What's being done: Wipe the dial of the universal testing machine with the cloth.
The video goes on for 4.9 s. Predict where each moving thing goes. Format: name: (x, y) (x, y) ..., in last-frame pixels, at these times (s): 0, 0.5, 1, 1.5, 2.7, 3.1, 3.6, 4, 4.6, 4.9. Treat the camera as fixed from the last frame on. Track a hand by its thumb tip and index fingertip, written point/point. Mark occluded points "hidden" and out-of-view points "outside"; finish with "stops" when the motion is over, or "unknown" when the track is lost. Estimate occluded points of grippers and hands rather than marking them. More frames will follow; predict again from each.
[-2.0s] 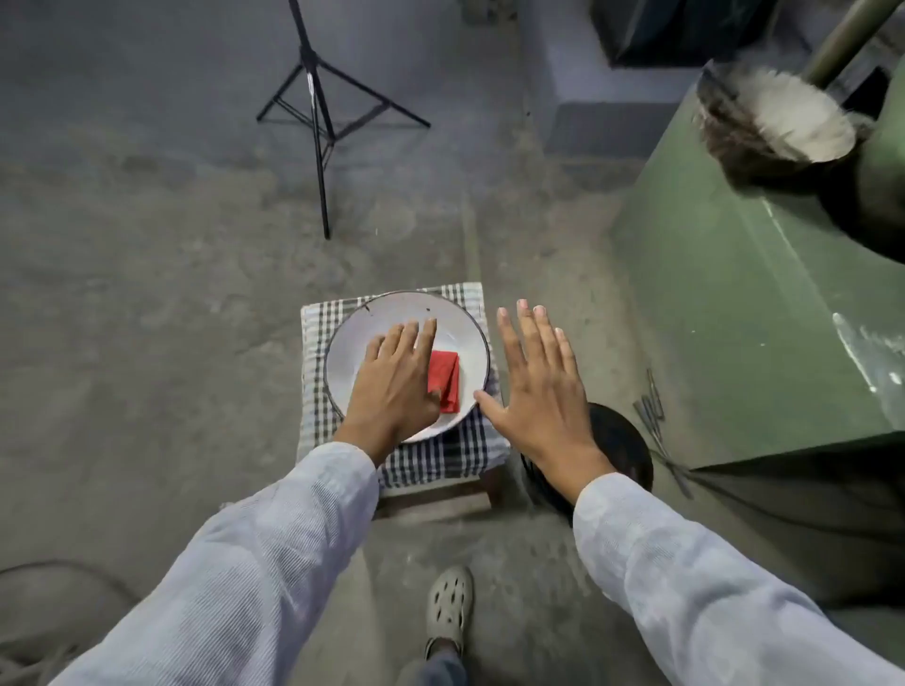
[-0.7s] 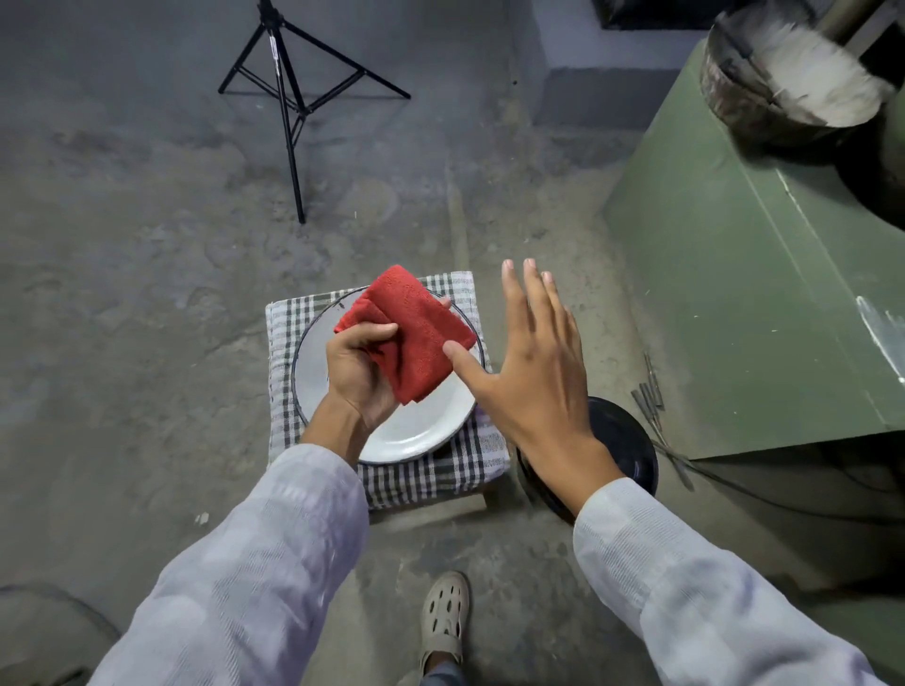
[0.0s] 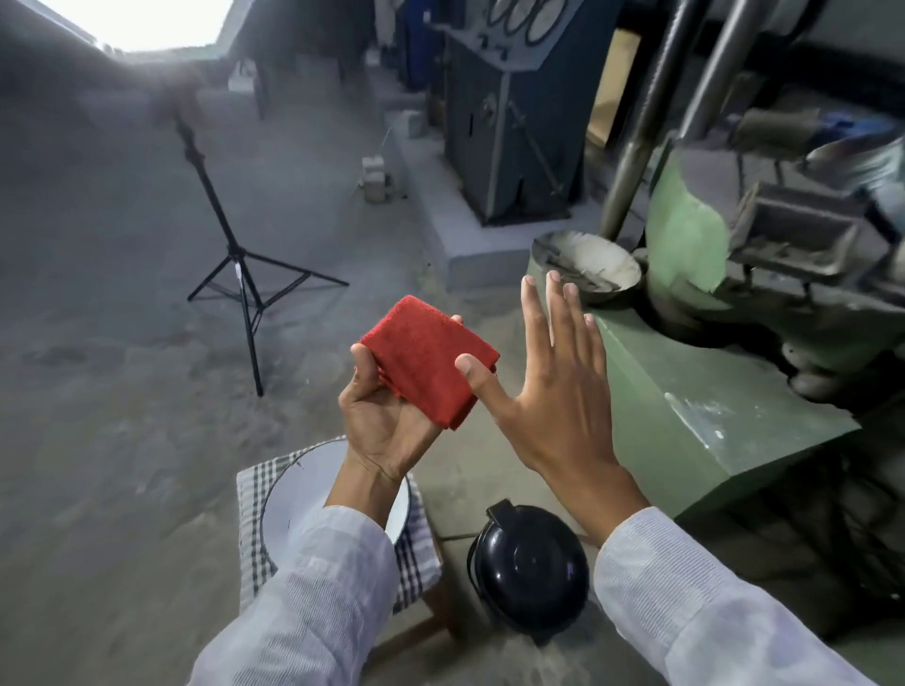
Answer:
red cloth: (428, 359) outside hidden hidden hidden hidden hidden hidden hidden hidden
left hand: (384, 337)/(451, 336) (883, 257)/(903, 266) unknown
right hand: (465, 355)/(534, 275) outside unknown

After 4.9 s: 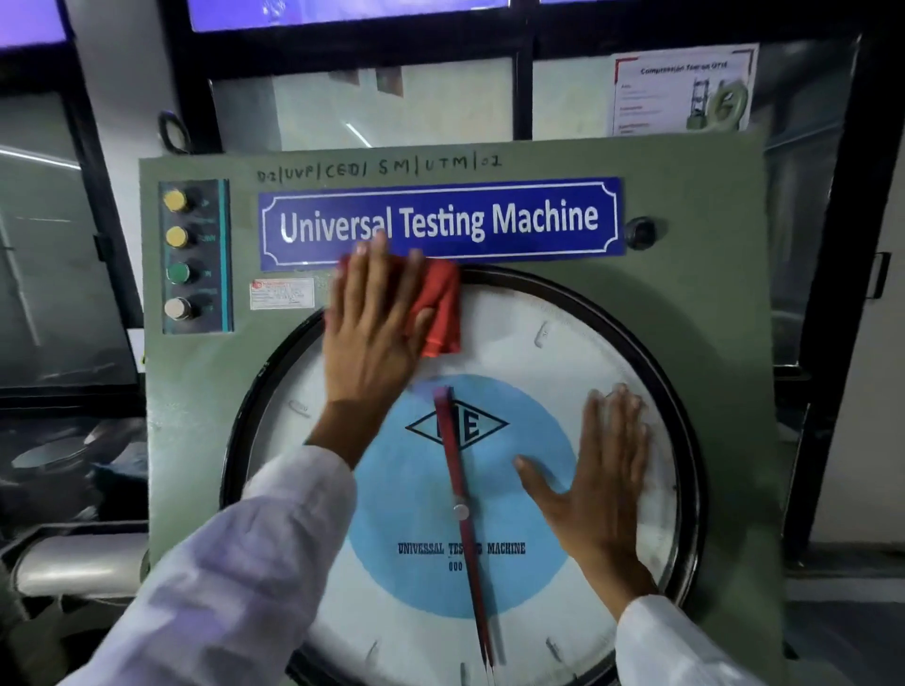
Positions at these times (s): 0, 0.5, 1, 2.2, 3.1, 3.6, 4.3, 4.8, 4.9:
red cloth: (403, 304) (382, 286) (541, 279) (639, 351) (412, 277) (386, 287) outside hidden hidden
left hand: (407, 305)/(385, 254) (454, 285)/(403, 252) (557, 311)/(550, 267) (668, 419)/(672, 367) (467, 312)/(422, 240) (401, 325)/(388, 257) outside unknown
right hand: (516, 448)/(595, 389) (503, 432)/(576, 375) (506, 434)/(578, 378) (519, 497)/(565, 464) (501, 504)/(573, 438) (448, 472)/(528, 391) outside unknown

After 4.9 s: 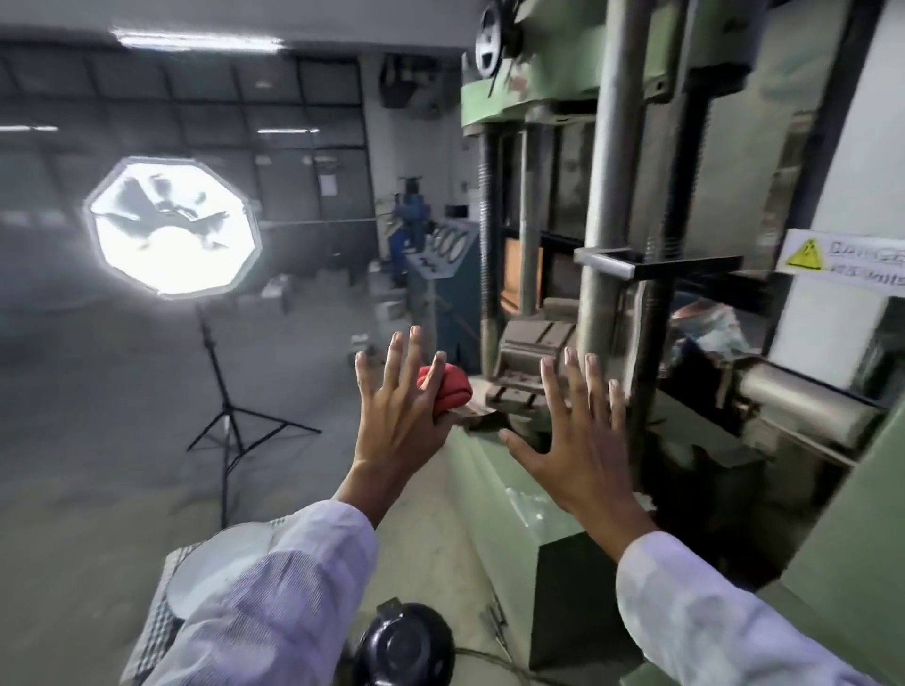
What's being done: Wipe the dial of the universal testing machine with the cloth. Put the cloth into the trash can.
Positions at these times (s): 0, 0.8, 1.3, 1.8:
red cloth: (445, 388) (332, 515) (348, 568) (372, 585)
left hand: (451, 406)/(434, 363) (333, 529)/(329, 502) (351, 581)/(346, 554) (376, 597)/(373, 574)
right hand: (505, 430)/(551, 356) (359, 524)/(387, 478) (379, 551)/(401, 516) (398, 561)/(417, 534)

